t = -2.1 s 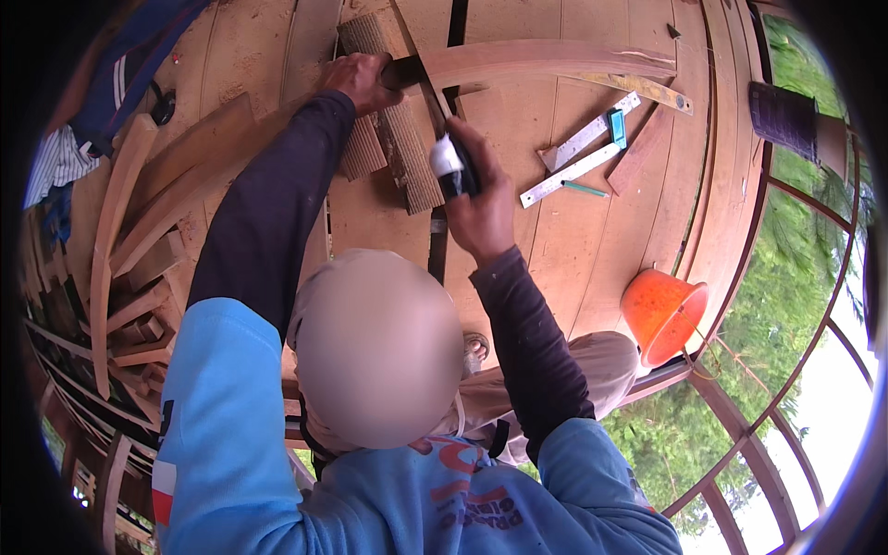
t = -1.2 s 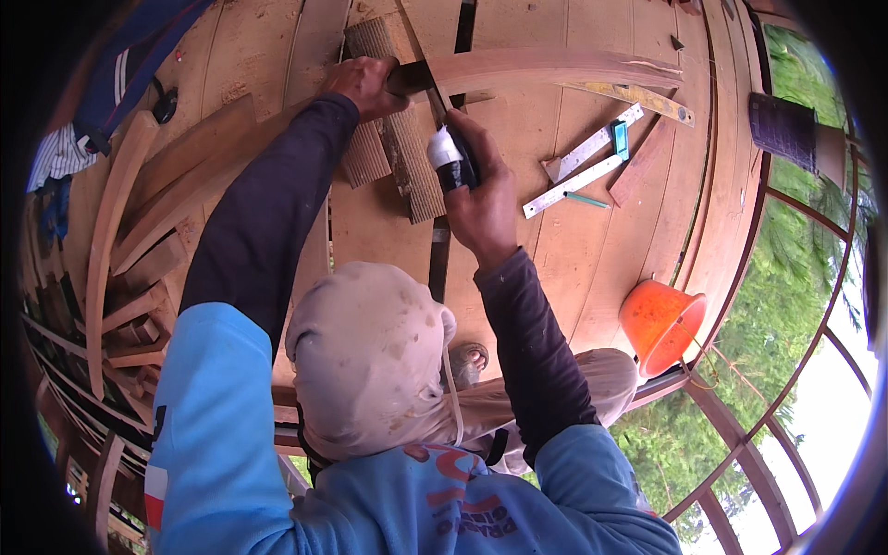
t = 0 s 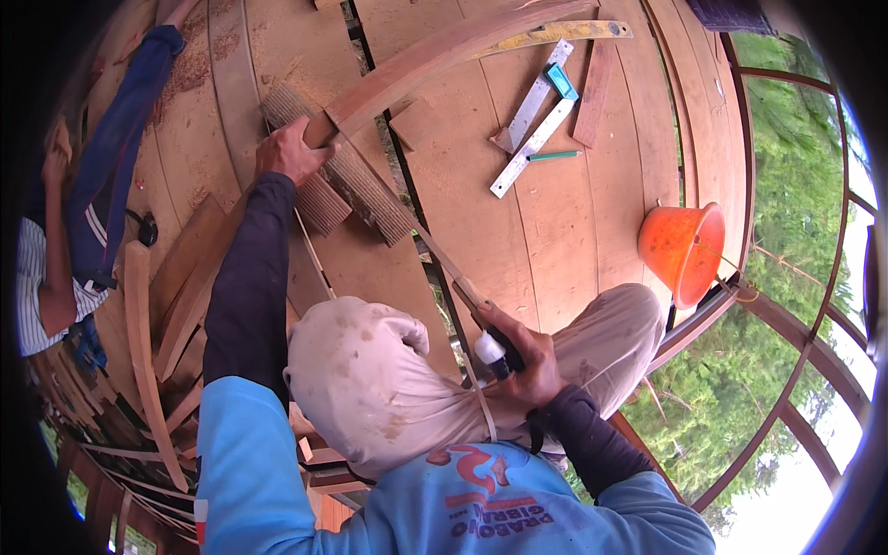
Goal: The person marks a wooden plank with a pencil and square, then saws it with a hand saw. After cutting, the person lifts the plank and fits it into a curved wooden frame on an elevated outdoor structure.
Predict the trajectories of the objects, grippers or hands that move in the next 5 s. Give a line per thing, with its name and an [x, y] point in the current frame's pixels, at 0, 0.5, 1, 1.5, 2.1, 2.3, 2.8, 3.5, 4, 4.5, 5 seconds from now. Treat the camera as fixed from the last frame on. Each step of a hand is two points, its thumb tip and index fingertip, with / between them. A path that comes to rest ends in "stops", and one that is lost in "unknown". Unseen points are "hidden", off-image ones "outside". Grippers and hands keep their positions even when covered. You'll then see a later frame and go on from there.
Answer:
hand saw: [427, 241] [424, 237] [422, 236] [406, 212] [359, 131] [425, 233] [431, 240] [361, 127] [356, 125] [352, 122] [357, 139]
long wooden plank: [319, 130] [315, 131] [316, 131] [319, 132] [343, 122] [330, 128] [326, 129] [349, 116] [348, 116] [343, 119] [339, 126]
left hand: [332, 144]/[312, 130] [334, 147]/[310, 133] [332, 144]/[310, 130] [340, 146]/[317, 134] [351, 137]/[331, 122] [342, 141]/[320, 126] [339, 143]/[317, 128] [351, 133]/[328, 118] [349, 134]/[327, 120] [354, 138]/[329, 125] [350, 141]/[327, 126]
right hand: [474, 334]/[473, 291] [471, 329]/[466, 280] [462, 309]/[456, 265] [452, 288]/[444, 239] [411, 199]/[388, 151] [482, 308]/[468, 268] [489, 320]/[482, 284] [419, 206]/[397, 162] [409, 202]/[394, 155] [408, 195]/[387, 150] [407, 201]/[380, 151]

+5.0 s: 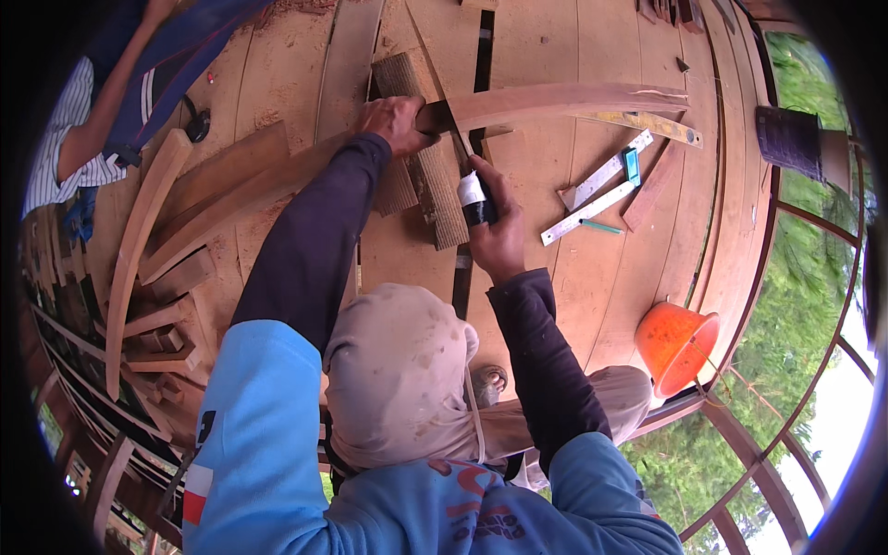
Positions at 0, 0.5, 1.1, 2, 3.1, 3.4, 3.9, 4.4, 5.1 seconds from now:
hand saw: [458, 139] [458, 131] [451, 121] [463, 137] [467, 179] [457, 134] [461, 139] [463, 138] [475, 225]
long wooden plank: [433, 118] [439, 118] [436, 119] [443, 126] [351, 155] [351, 155] [354, 152] [438, 117] [424, 119]
left hand: [438, 137]/[420, 112] [441, 134]/[423, 111] [437, 133]/[419, 110] [447, 138]/[427, 117] [439, 141]/[423, 116] [441, 140]/[427, 114] [448, 138]/[422, 117] [439, 130]/[424, 110] [429, 118]/[410, 98]
right hand: [478, 214]/[475, 160] [468, 208]/[476, 160] [466, 186]/[471, 149] [478, 210]/[485, 169] [477, 256]/[486, 225] [474, 214]/[487, 183] [475, 225]/[489, 191] [478, 213]/[487, 174] [477, 304]/[497, 271]

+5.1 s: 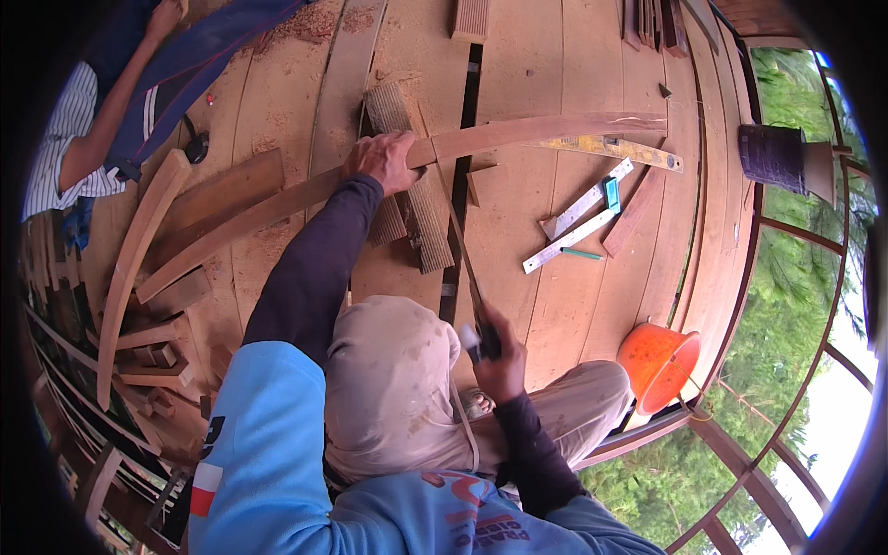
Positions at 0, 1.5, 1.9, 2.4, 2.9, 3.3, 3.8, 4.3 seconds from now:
hand saw: [463, 257] [468, 279] [451, 214] [456, 230] [463, 257] [449, 180] [448, 187] [449, 194]
right hand: [464, 330]/[483, 300] [471, 358]/[486, 329] [447, 293]/[467, 261] [452, 319]/[468, 291] [465, 340]/[482, 311] [448, 252]/[463, 220] [446, 262]/[461, 225] [445, 273]/[464, 240]

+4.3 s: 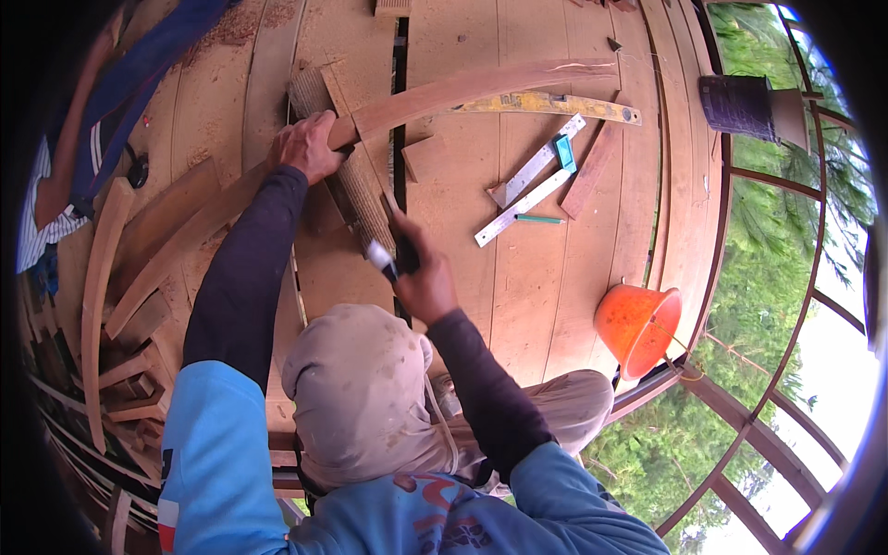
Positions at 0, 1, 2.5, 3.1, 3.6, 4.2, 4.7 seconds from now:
hand saw: [375, 173] [379, 170] [368, 178] [387, 222] [383, 212] [422, 162] [439, 158]
long wooden plank: [341, 132] [349, 127] [331, 134] [322, 134] [323, 131] [218, 208] [217, 213]
right hand: [383, 258]/[397, 220] [395, 267]/[410, 229] [389, 263]/[398, 231] [406, 321]/[419, 290] [401, 298]/[411, 263] [427, 261]/[452, 231] [432, 237]/[448, 214]

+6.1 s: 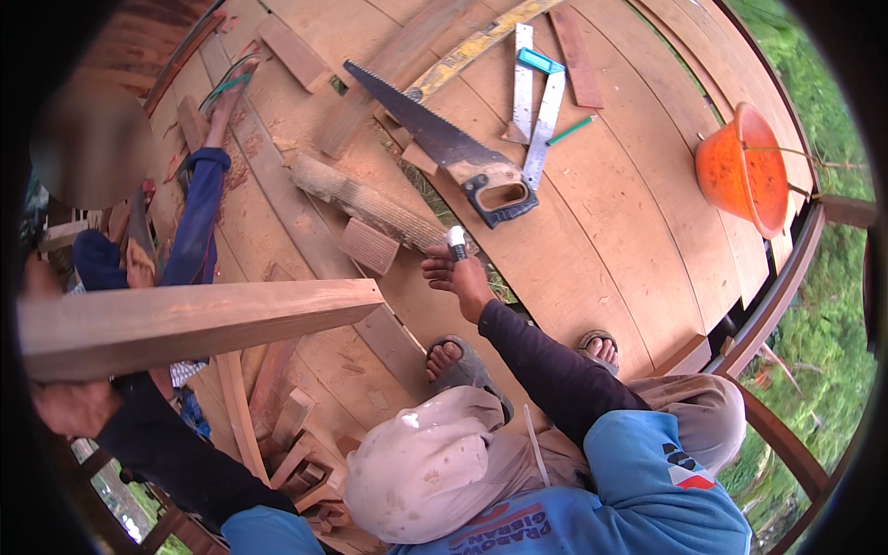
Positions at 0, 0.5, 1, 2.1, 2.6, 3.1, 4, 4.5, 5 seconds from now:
long wooden plank: [180, 326] [298, 321] [334, 300] [113, 379] [135, 307] [115, 191] [162, 503] hidden hidden
right hand: [452, 251]/[427, 253] [460, 198]/[409, 220] [447, 187]/[414, 206] [476, 189]/[448, 199] [462, 163]/[441, 174] [443, 99]/[436, 118] outside/[549, 503] [812, 292]/[804, 325] unknown

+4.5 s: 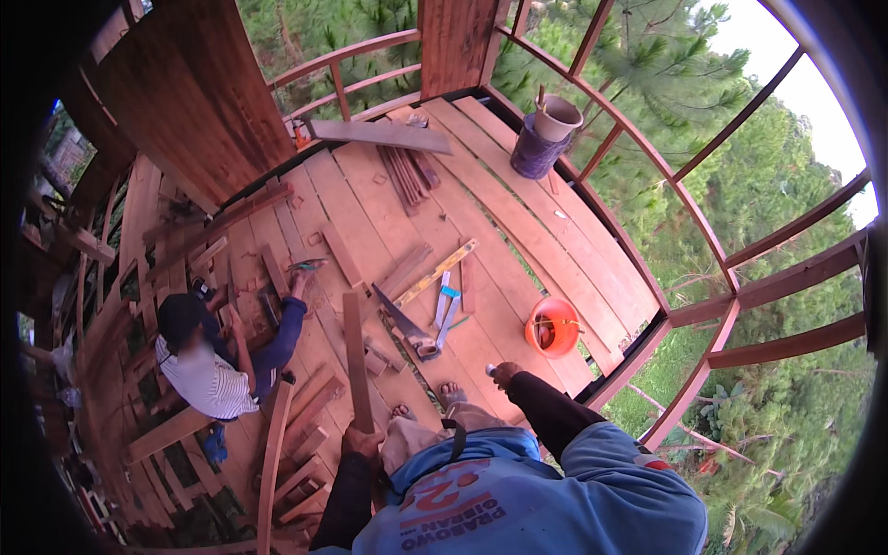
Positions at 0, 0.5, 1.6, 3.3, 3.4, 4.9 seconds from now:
long wooden plank: [359, 388] [444, 359] [597, 64] [701, 32] [705, 32] [718, 16]
left hand: [381, 434]/[370, 429] [438, 384]/[436, 340] [610, 99]/[607, 89] [692, 31]/[704, 27] [696, 30]/[707, 29] [704, 12]/[715, 13]
right hand: [486, 374]/[492, 383] [481, 377]/[493, 351] [616, 204]/[606, 202] [674, 146]/[669, 146] [674, 137]/[670, 136] [707, 91]/[714, 89]

